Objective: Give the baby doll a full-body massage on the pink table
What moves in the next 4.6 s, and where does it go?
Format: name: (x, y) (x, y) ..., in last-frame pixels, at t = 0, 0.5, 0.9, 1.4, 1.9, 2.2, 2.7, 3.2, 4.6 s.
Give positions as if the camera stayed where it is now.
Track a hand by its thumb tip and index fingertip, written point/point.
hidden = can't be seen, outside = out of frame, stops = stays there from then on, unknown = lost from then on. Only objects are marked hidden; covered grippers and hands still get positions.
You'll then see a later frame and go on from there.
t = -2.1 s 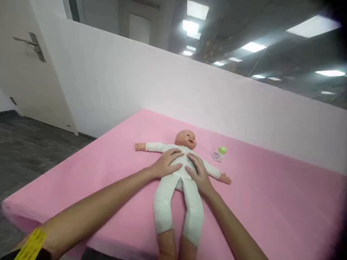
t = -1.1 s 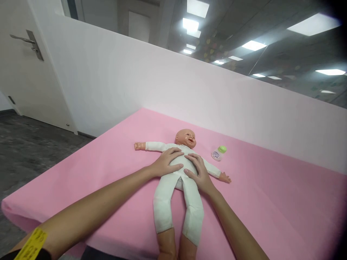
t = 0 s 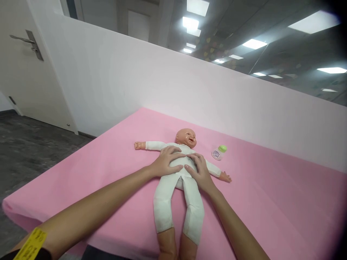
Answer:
right hand: (187, 165)/(187, 156) (187, 166)/(187, 159) (185, 169)/(187, 156) (184, 172)/(186, 155) (184, 170)/(186, 155) (185, 170)/(185, 157) (187, 168)/(186, 157) (184, 167)/(186, 153) (183, 168)/(185, 153)

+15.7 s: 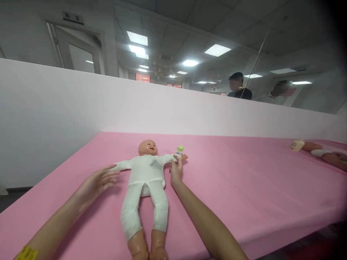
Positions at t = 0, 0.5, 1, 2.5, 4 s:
left hand: (109, 170)/(112, 166) (117, 163)/(118, 164) unknown

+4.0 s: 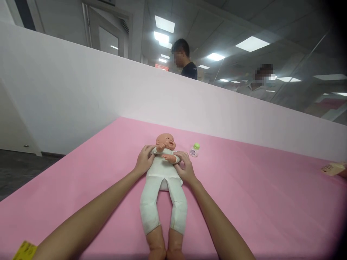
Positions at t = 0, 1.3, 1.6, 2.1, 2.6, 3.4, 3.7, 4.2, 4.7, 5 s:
left hand: (154, 153)/(158, 146) (149, 147)/(147, 145) (144, 146)/(142, 146) (153, 154)/(159, 146) (150, 150)/(150, 144) (153, 151)/(154, 144) (154, 155)/(160, 148) (150, 148)/(146, 144) (150, 148)/(147, 144) (155, 154)/(159, 147)
right hand: (176, 162)/(174, 155) (185, 154)/(184, 151) (194, 152)/(192, 151) (176, 162)/(174, 154) (182, 155)/(183, 149) (179, 159)/(178, 153) (177, 164)/(172, 155) (188, 153)/(189, 150) (181, 156)/(183, 151) (176, 163)/(172, 156)

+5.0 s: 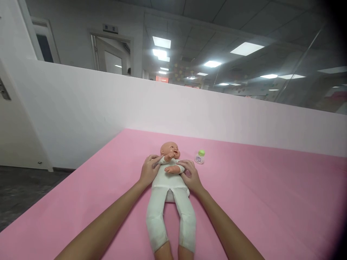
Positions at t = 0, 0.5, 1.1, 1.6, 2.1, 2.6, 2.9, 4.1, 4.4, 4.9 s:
left hand: (160, 164)/(163, 156) (155, 159)/(154, 154) (157, 161)/(157, 154) (159, 160)/(160, 154) (154, 156)/(150, 154) (163, 163)/(162, 157) (162, 160)/(159, 153) (157, 161)/(157, 155) (151, 157)/(148, 157) (157, 163)/(162, 156)
right hand: (181, 172)/(177, 164) (189, 162)/(190, 158) (183, 168)/(183, 162) (182, 169)/(180, 161) (197, 160)/(197, 158) (183, 169)/(179, 166) (188, 164)/(187, 159) (184, 166)/(183, 159) (194, 161)/(194, 156) (181, 171)/(178, 165)

